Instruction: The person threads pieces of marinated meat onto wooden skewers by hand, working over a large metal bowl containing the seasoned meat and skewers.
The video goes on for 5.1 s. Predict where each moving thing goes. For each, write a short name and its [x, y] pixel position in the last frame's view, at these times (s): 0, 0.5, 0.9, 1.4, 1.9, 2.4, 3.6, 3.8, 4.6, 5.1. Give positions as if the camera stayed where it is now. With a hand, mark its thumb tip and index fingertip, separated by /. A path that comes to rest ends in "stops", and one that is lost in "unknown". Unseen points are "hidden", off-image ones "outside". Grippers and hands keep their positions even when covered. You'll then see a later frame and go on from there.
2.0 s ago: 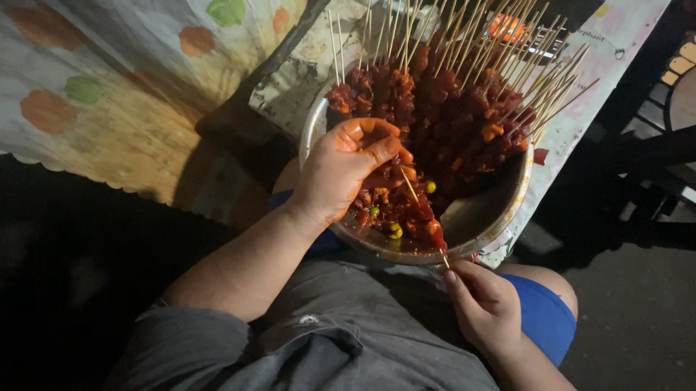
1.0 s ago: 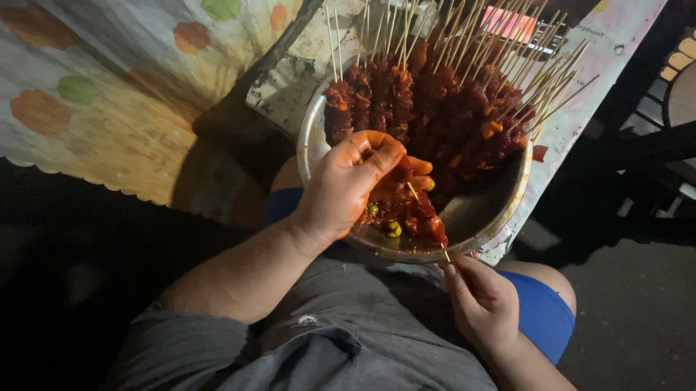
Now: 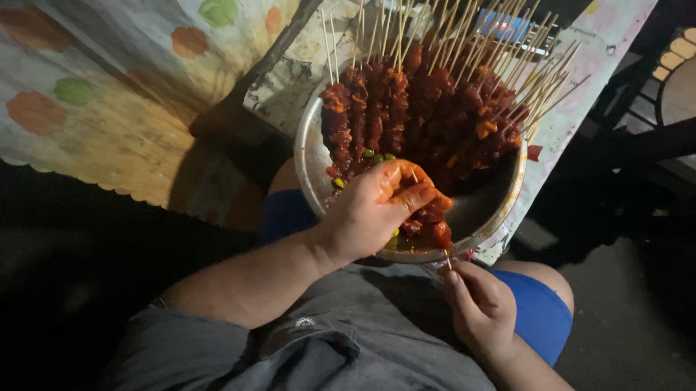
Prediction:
wooden skewer with meat: [437, 225] [444, 208] [441, 205] [447, 205] [433, 208] [425, 211] [433, 216] [435, 216] [438, 204] [441, 205]
marinated meat chunk: [428, 206] [434, 180] [432, 177] [437, 177] [425, 184] [416, 190] hidden hidden hidden hidden
long marinated meat strip: hidden hidden hidden [390, 171] [392, 162] [388, 165] [416, 185] [425, 189] [429, 149] [425, 151]
left hand: [428, 190]/[433, 186] [356, 174]/[353, 166] [349, 206]/[357, 209] [393, 161]/[396, 155] [387, 144]/[399, 144] [388, 144]/[401, 140] [398, 162]/[422, 167] [401, 174]/[424, 179] [437, 187]/[455, 200] [444, 199]/[460, 201]
right hand: [453, 276]/[449, 268] [460, 268]/[454, 262] [458, 265]/[451, 260] [462, 265]/[455, 258] [451, 272]/[445, 264] [446, 272]/[441, 262] [449, 274]/[443, 267] [448, 274]/[441, 267] [445, 264]/[442, 262] [448, 267]/[443, 262]

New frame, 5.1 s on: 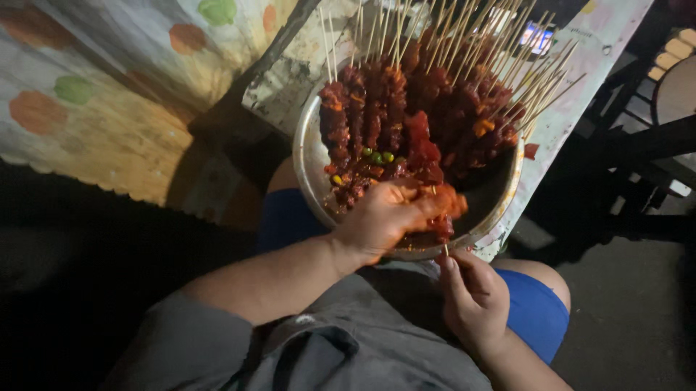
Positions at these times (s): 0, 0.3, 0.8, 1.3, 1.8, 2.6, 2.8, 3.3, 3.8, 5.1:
wooden skewer with meat: [439, 202] [429, 208] [428, 207] [424, 211] [432, 213] [427, 212] [428, 214] [442, 200] [444, 199] [421, 201]
long marinated meat strip: [423, 149] [408, 153] [409, 158] [407, 172] [421, 169] [423, 194] [424, 199] [439, 188] [441, 186] [419, 190]
left hand: [442, 195]/[457, 197] [421, 160]/[440, 168] [389, 137]/[412, 128] [386, 143]/[411, 147] [415, 162]/[446, 181] [414, 159]/[444, 192] [417, 168]/[440, 187] [372, 162]/[372, 155] [359, 165]/[361, 168] [372, 121]/[386, 120]
right hand: [447, 264]/[442, 259] [444, 267]/[441, 260] [448, 271]/[442, 264] [444, 273]/[440, 265] [444, 274]/[445, 264] [442, 277]/[442, 268] [441, 278]/[439, 271] [459, 266]/[451, 264] [460, 266]/[453, 261] [446, 269]/[441, 261]

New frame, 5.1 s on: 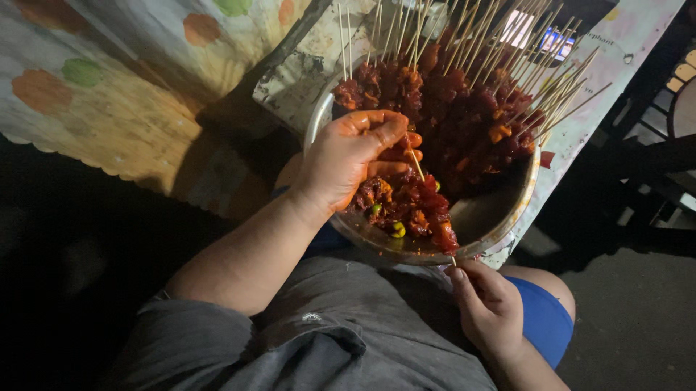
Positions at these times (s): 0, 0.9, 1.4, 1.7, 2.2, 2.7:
wooden skewer with meat: [433, 204] [434, 214] [438, 217] [439, 220] [444, 215] [444, 211]
long marinated meat strip: [431, 193] [431, 203] [434, 209] [436, 214] hidden hidden
marinated meat piece: [400, 142] [410, 163] [426, 177] [430, 190] [430, 175] [430, 171]
left hand: [391, 122]/[405, 120] [413, 149]/[421, 142] [424, 162]/[431, 162] [430, 176]/[438, 176] [447, 207]/[455, 200] [452, 216]/[459, 207]

